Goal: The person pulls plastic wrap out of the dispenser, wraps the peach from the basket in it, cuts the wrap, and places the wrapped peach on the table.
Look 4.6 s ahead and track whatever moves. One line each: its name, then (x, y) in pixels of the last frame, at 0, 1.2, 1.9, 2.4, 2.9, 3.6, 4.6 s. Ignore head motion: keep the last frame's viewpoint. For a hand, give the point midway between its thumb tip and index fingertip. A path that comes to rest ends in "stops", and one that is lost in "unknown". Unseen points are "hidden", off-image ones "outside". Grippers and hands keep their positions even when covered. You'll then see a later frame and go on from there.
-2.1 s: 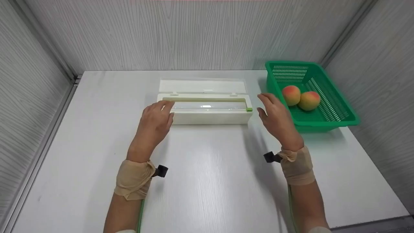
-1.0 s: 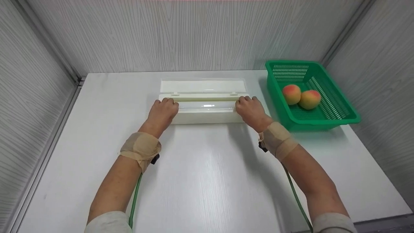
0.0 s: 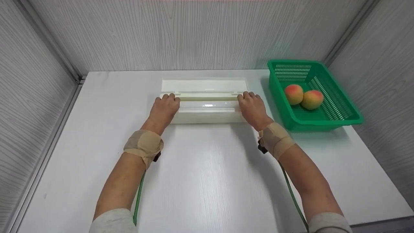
clear plastic wrap sheet: hidden (211, 101) (211, 100) (210, 98) (209, 96) (209, 93) (206, 90)
left hand: (171, 98) (190, 99) (177, 97) (173, 91) (173, 86) (175, 83) (162, 87)
right hand: (240, 97) (239, 94) (239, 93) (239, 89) (240, 85) (242, 77) (242, 72)

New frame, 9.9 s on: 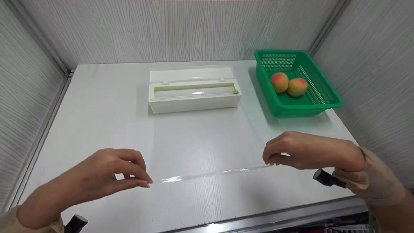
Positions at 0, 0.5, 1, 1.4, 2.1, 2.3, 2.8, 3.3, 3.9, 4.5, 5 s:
clear plastic wrap sheet: (203, 135) (202, 146) (202, 149) stops
left hand: (145, 183) (158, 204) (162, 204) (158, 199) (163, 207) (165, 206) (164, 216) (170, 221) (170, 222) (161, 210) (160, 211)
right hand: (267, 163) (257, 179) (253, 185) (256, 182) (257, 187) (256, 188) (255, 191) (252, 192) (261, 190) (267, 120) (285, 81)

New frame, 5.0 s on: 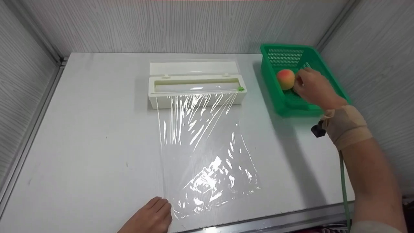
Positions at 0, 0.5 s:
right hand: (294, 79) (294, 70)

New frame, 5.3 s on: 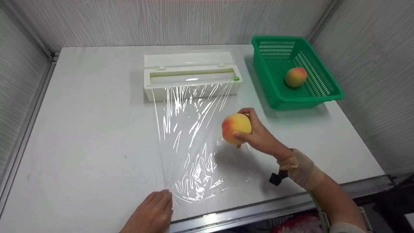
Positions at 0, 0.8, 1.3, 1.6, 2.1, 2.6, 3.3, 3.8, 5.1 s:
clear plastic wrap sheet: (201, 140) (200, 141) (201, 141) (201, 141) (201, 141) (202, 141) (203, 141) (203, 140) (203, 129)
yellow-red peach: (237, 129) (216, 171) (215, 171) (215, 169) (218, 167) (218, 168) (218, 167) (218, 166) (215, 155)
left hand: (168, 196) (164, 195) (157, 196) (206, 194) (220, 169) (218, 170) (217, 169) (217, 168) (216, 155)
right hand: (232, 120) (211, 165) (211, 166) (210, 167) (215, 163) (227, 182) (232, 176) (232, 177) (228, 158)

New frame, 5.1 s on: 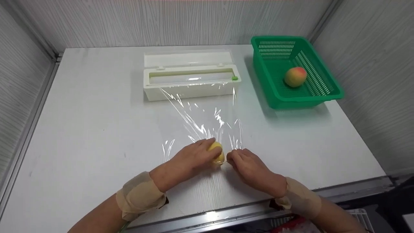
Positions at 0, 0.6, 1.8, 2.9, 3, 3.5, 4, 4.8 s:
clear plastic wrap sheet: (201, 128) (200, 126) (200, 121) (199, 118) (199, 117) (198, 114) (199, 114) (197, 110)
yellow-red peach: (212, 153) (210, 153) (206, 144) (202, 138) (202, 138) (204, 137) (205, 135) (202, 129)
left hand: (213, 154) (213, 151) (208, 132) (200, 121) (199, 118) (207, 126) (206, 129) (200, 127)
right hand: (225, 157) (229, 153) (220, 145) (203, 136) (203, 136) (202, 136) (202, 133) (204, 127)

